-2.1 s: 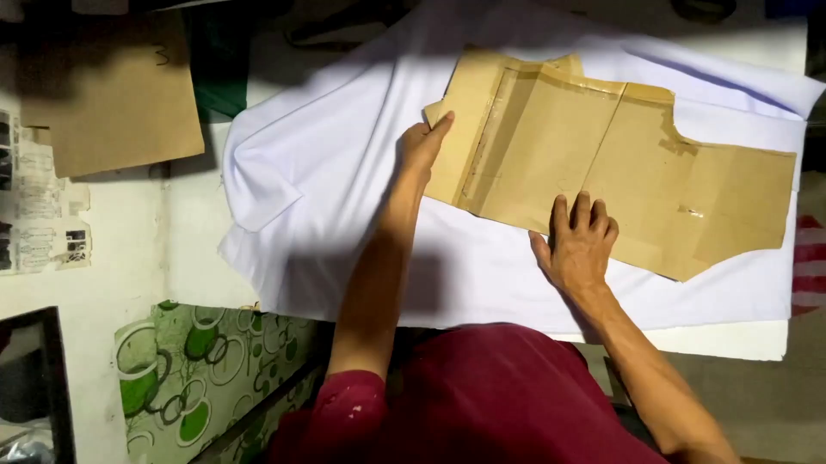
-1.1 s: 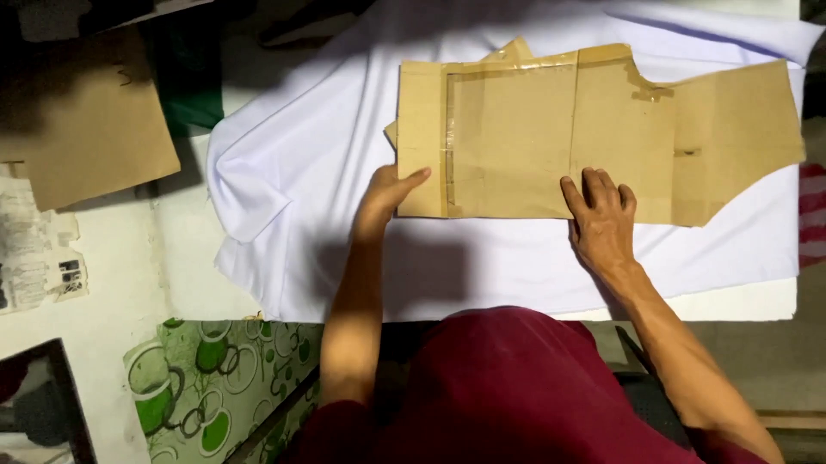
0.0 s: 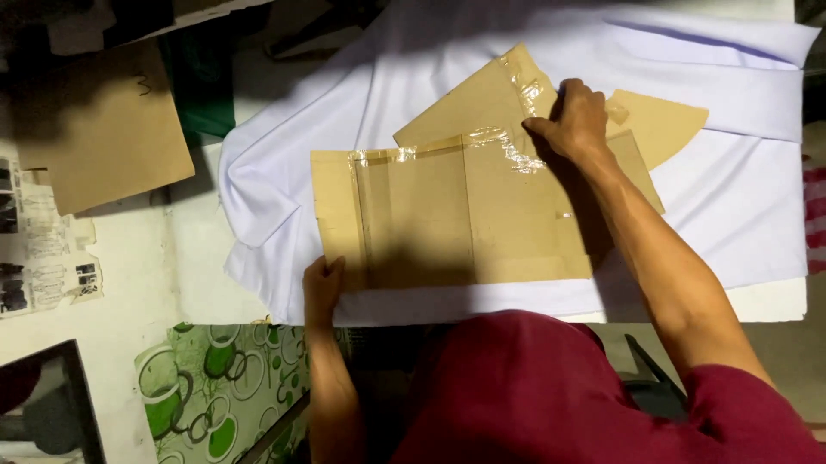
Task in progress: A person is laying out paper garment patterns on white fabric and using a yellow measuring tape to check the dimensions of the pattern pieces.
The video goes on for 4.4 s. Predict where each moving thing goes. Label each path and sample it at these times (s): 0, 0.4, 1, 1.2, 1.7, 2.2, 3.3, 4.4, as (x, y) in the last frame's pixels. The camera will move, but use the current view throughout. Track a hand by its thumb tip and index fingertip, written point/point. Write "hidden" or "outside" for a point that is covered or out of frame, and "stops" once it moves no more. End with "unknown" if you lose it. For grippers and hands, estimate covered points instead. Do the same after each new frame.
taped brown paper bodice pattern: (480, 213) (449, 215) (426, 254) stops
brown paper pattern labeled school uniform: (488, 101) (524, 65) (519, 97) (523, 114) (516, 130) (521, 166) (523, 183) (530, 163)
left hand: (340, 260)/(327, 278) (320, 269)/(327, 275) (513, 190)/(506, 147) (508, 176)/(509, 179) (547, 186)/(525, 144) (471, 142)/(475, 144) (501, 155)/(508, 147) (543, 207)/(543, 216)
right hand: (524, 121)/(562, 105) (593, 36)/(613, 30) (597, 85)/(599, 85) (593, 103)/(587, 110) (579, 131)/(574, 126) (570, 118)/(584, 103) (521, 152)/(527, 140) (561, 210)/(572, 211)

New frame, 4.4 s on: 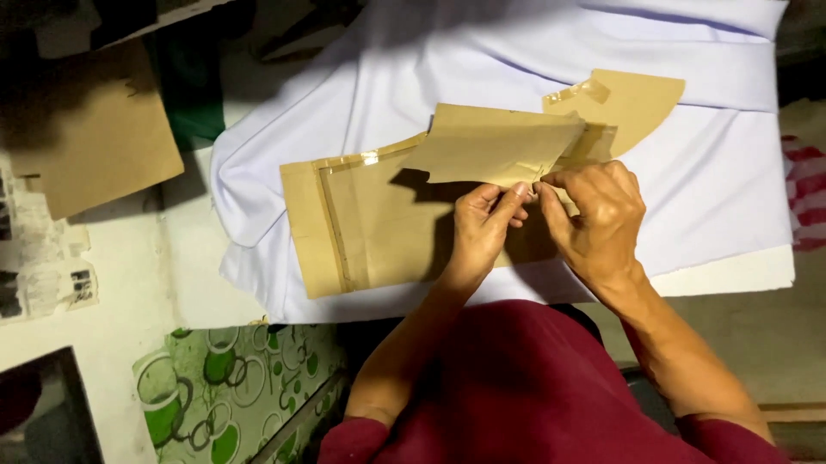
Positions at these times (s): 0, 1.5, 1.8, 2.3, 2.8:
brown paper pattern labeled school uniform: (510, 146) (556, 105) (591, 74) (591, 74) hidden
left hand: (524, 186)/(526, 195) (530, 68)/(530, 63) (811, 300)/outside outside outside
right hand: (539, 184)/(550, 184) (777, 262)/(761, 262) (790, 281)/(786, 276) (822, 401)/(819, 400) outside

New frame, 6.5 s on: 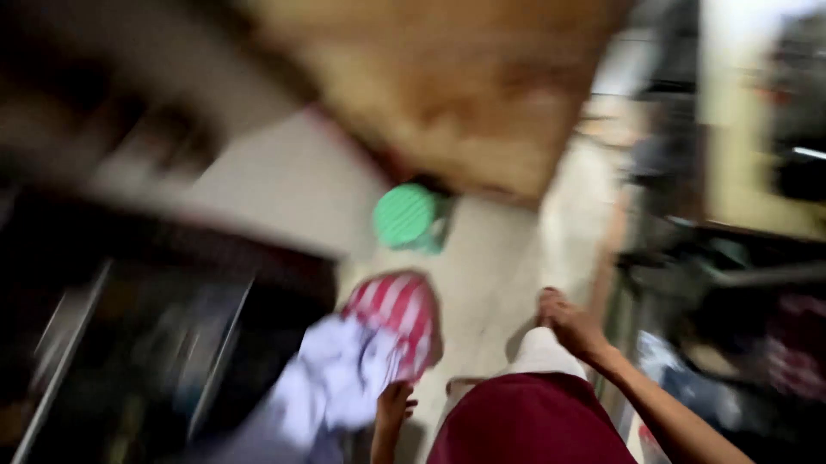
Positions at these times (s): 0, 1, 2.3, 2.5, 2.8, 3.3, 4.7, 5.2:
left hand: (408, 390)/(411, 386) outside outside outside outside outside outside outside
right hand: (555, 304)/(559, 304) outside outside outside outside outside outside outside

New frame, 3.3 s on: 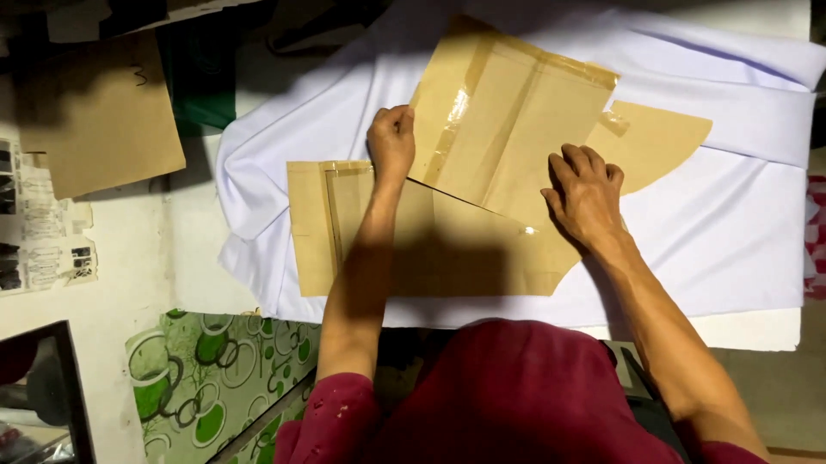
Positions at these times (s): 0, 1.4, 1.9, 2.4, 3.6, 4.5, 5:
brown paper pattern labeled school uniform: (514, 126) (522, 119) (579, 136) (541, 147) (614, 144) (492, 198) (492, 206)
left hand: (408, 113)/(412, 112) (480, 137)/(489, 135) (376, 153)/(381, 147) (330, 178)/(341, 179) (443, 167)/(452, 156) (375, 233)/(359, 228) (360, 242)/(351, 238)
right hand: (546, 191)/(552, 160) (509, 201)/(501, 180) (801, 184)/(781, 199) (761, 195)/(771, 202) (822, 249)/outside (452, 241)/(461, 196) (561, 191)/(603, 153)

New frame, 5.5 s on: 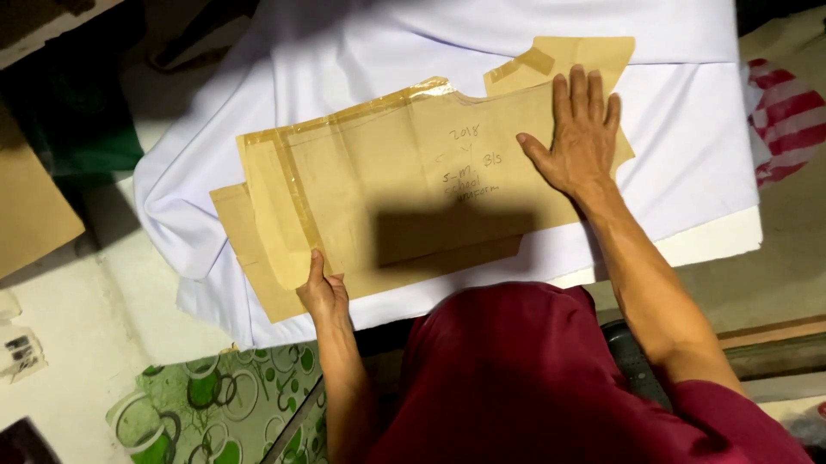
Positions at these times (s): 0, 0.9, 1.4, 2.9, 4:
left hand: (317, 250)/(310, 251) (455, 123)/(441, 89) (438, 115)/(438, 74) (394, 197)/(363, 167) (447, 277)/(439, 253)
right hand: (522, 134)/(561, 75) (516, 137)/(540, 77) (515, 135)/(540, 77) (481, 191)/(491, 140) (508, 282)/(497, 254)

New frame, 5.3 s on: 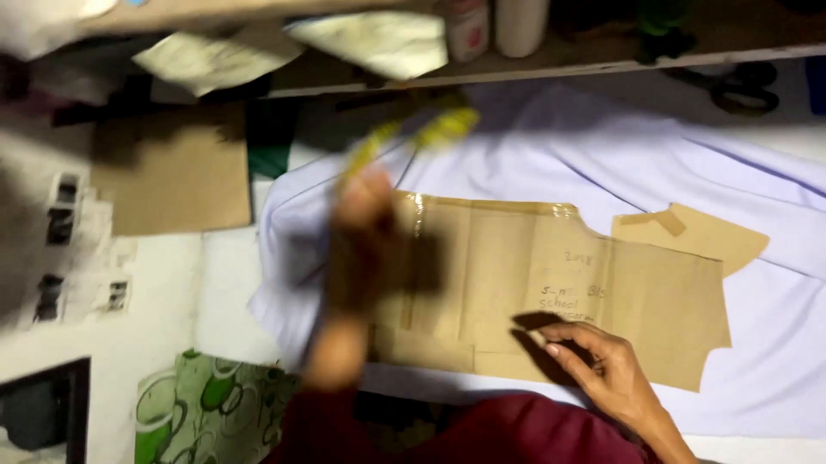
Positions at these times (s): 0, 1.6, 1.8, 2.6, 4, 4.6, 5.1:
yellow measuring tape: (407, 133) outside outside (690, 397) outside outside (600, 368)
left hand: (382, 189)/(382, 201) outside (446, 454)/(449, 428) (669, 372)/(683, 375) outside outside (521, 359)/(517, 362)

